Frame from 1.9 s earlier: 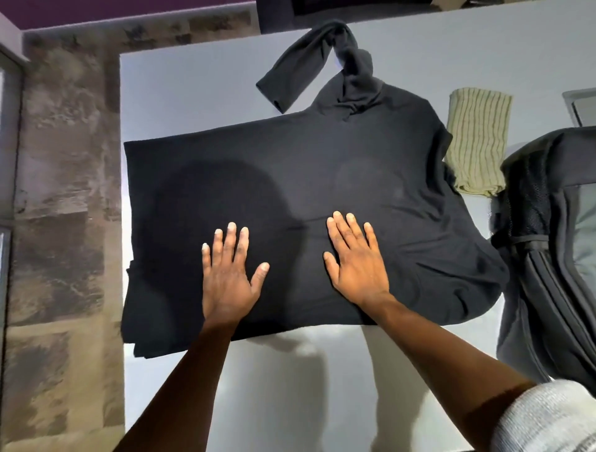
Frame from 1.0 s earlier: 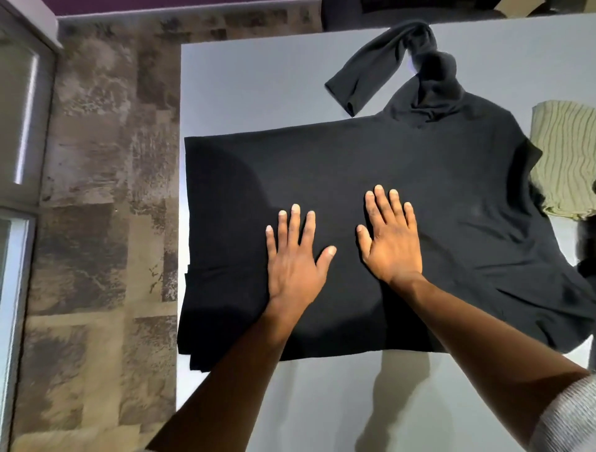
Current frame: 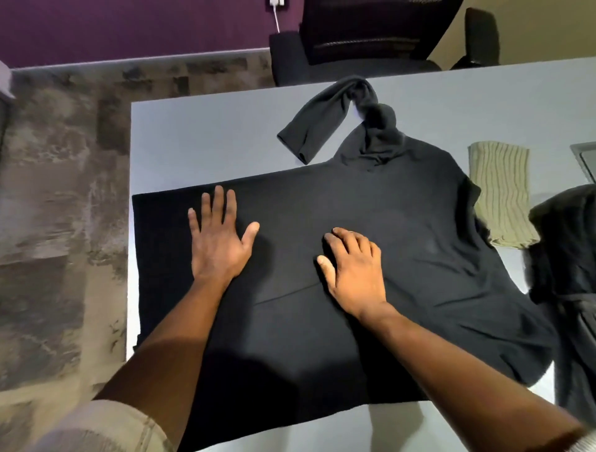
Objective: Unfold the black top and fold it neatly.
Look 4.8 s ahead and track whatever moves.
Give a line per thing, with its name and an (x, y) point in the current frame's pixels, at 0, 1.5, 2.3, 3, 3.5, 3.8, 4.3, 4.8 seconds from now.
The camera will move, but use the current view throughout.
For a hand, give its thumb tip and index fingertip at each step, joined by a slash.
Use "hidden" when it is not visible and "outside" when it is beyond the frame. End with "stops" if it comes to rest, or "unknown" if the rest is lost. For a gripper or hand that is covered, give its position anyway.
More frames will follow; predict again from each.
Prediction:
black long-sleeved top: (335, 275) (340, 302) (341, 313) stops
left hand: (253, 223)/(226, 194) (163, 300)/(174, 281) (140, 354)/(152, 343) (258, 289)/(244, 250) (214, 289)/(174, 259) (278, 281)/(256, 249) (245, 316)/(215, 282) (201, 348)/(164, 319)
right hand: (324, 256)/(331, 237) (399, 215)/(388, 210) (414, 283)/(409, 278) (335, 268)/(327, 233) (344, 252)/(354, 217) (309, 272)/(314, 234) (307, 305)/(315, 263) (336, 309)/(349, 271)

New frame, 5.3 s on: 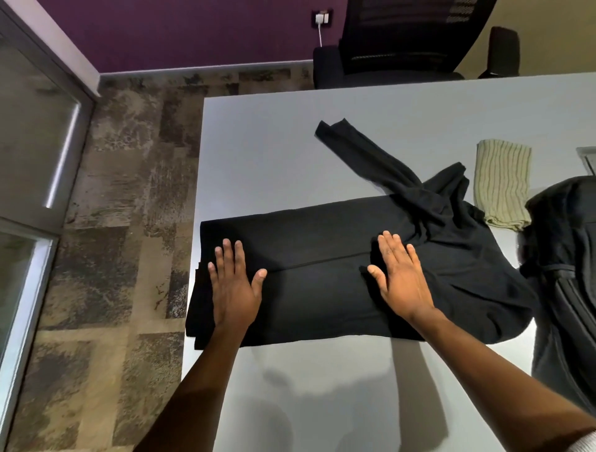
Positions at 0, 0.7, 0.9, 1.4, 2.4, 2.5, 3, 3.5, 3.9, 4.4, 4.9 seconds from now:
left hand: (262, 264)/(237, 242) (359, 211)/(345, 192) (355, 180)/(342, 163) (340, 146)/(342, 131) (288, 239)/(296, 230) (294, 270)/(290, 259) (315, 261)/(300, 238) (307, 233)/(304, 236) (301, 185)/(309, 194) (266, 237)/(253, 243) (243, 229)/(246, 233)
right hand: (373, 262)/(383, 236) (405, 206)/(413, 185) (401, 197)/(409, 183) (396, 176)/(405, 168) (420, 248)/(413, 238) (416, 257)/(409, 246) (442, 241)/(444, 231) (437, 250)/(437, 240) (421, 228)/(397, 233) (395, 232)/(394, 236) (399, 223)/(400, 239)

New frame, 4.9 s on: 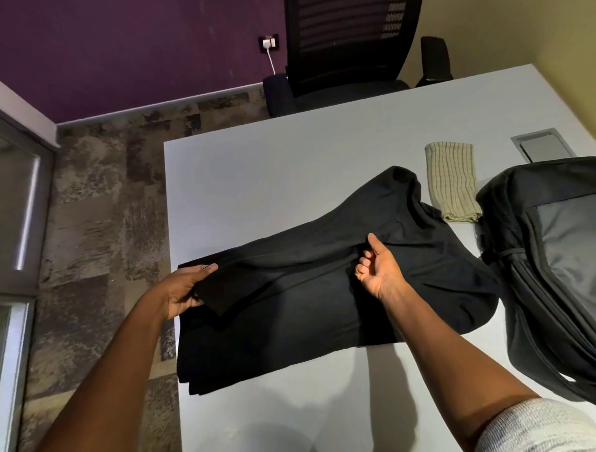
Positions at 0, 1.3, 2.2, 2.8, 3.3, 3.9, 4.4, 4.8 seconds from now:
left hand: (218, 269)/(222, 272) (215, 298)/(216, 303) (205, 292)/(196, 295) (185, 272)/(177, 272) (188, 282)/(182, 287) (304, 270)/(284, 246) (297, 266)/(272, 245) (351, 245)/(337, 217)
right hand: (365, 236)/(367, 250) (300, 281)/(296, 285) (349, 260)/(350, 266) (380, 255)/(376, 261) (378, 265)/(382, 275) (324, 256)/(328, 232) (391, 224)/(406, 206) (385, 195)/(388, 168)

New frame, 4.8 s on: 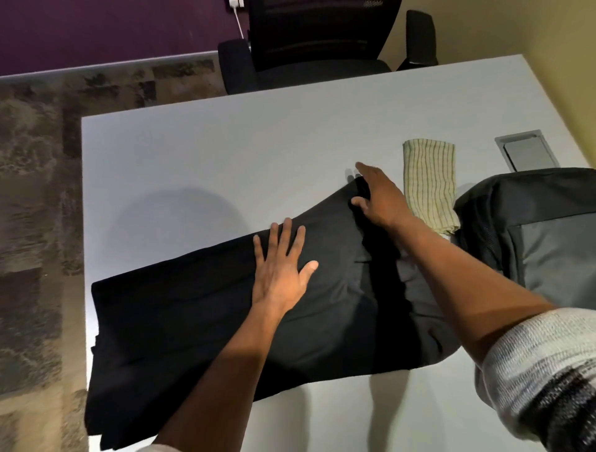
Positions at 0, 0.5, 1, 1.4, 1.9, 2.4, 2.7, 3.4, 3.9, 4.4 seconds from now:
left hand: (311, 260)/(298, 226) (310, 264)/(291, 226) (274, 260)/(270, 249) (257, 244)/(256, 233) (323, 264)/(306, 229) (324, 262)/(306, 227) (334, 272)/(321, 237) (331, 275)/(317, 241) (274, 321)/(261, 284) (157, 371)/(132, 340)
right hand: (354, 200)/(360, 167) (394, 227)/(390, 215) (395, 246)/(389, 237) (404, 231)/(391, 207) (366, 223)/(379, 198) (370, 227)/(388, 203) (378, 267)/(389, 237) (372, 271)/(389, 242) (388, 286)/(395, 257) (293, 328)/(301, 290)

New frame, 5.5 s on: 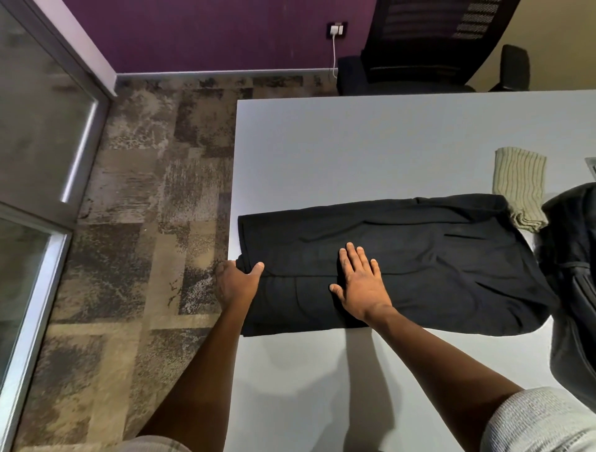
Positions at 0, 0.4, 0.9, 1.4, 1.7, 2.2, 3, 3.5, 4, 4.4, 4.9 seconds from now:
black long-sleeved top: (386, 266) (387, 265) (386, 266) (368, 272) (377, 271) (425, 275) (430, 270) (419, 271) stops
left hand: (261, 262)/(237, 265) (262, 262)/(240, 261) (260, 258)/(237, 254) (232, 255)/(218, 249) (242, 242)/(222, 235) (331, 222)/(309, 211) (433, 255)/(421, 234) (402, 274)/(384, 242) (365, 261)/(331, 242) (354, 261)/(320, 240) (352, 256)/(329, 256)
right hand: (333, 281)/(345, 247) (332, 283)/(345, 248) (331, 285)/(344, 248) (310, 293)/(322, 255) (318, 290)/(325, 253) (371, 271)/(375, 243) (457, 262)/(457, 241) (404, 266)/(406, 237) (411, 268)/(425, 241) (419, 246)/(434, 224) (415, 266)/(432, 243)

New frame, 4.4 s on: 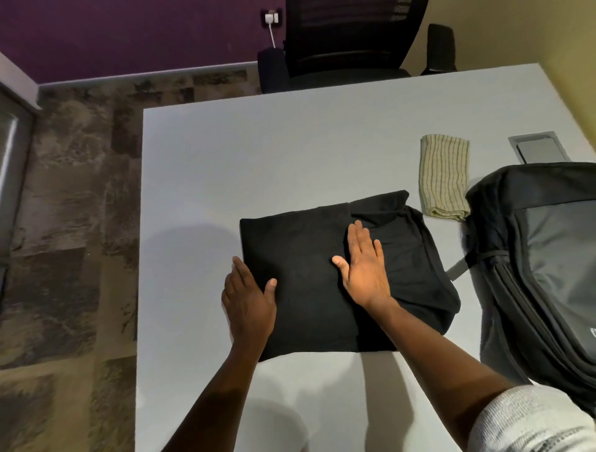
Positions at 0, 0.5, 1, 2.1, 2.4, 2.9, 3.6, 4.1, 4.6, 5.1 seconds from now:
black long-sleeved top: (346, 278) (346, 277) (288, 290) (327, 281) (326, 282) (326, 282) (326, 282) (326, 287) (307, 248) (305, 267)
left hand: (274, 278)/(237, 259) (271, 272)/(250, 274) (204, 289)/(182, 289) (391, 272)/(371, 257) (354, 273)/(335, 243) (330, 290)/(301, 264) (303, 282)/(279, 257) (310, 265)/(279, 272) (318, 224)/(301, 196) (317, 323)/(335, 286)
right hand: (340, 253)/(357, 227) (336, 276)/(357, 247) (276, 299)/(290, 262) (412, 270)/(405, 265) (382, 255)/(374, 243) (294, 253)/(287, 227) (349, 249)/(347, 224) (334, 334)/(322, 304) (364, 212)/(335, 217) (389, 246)/(366, 264)

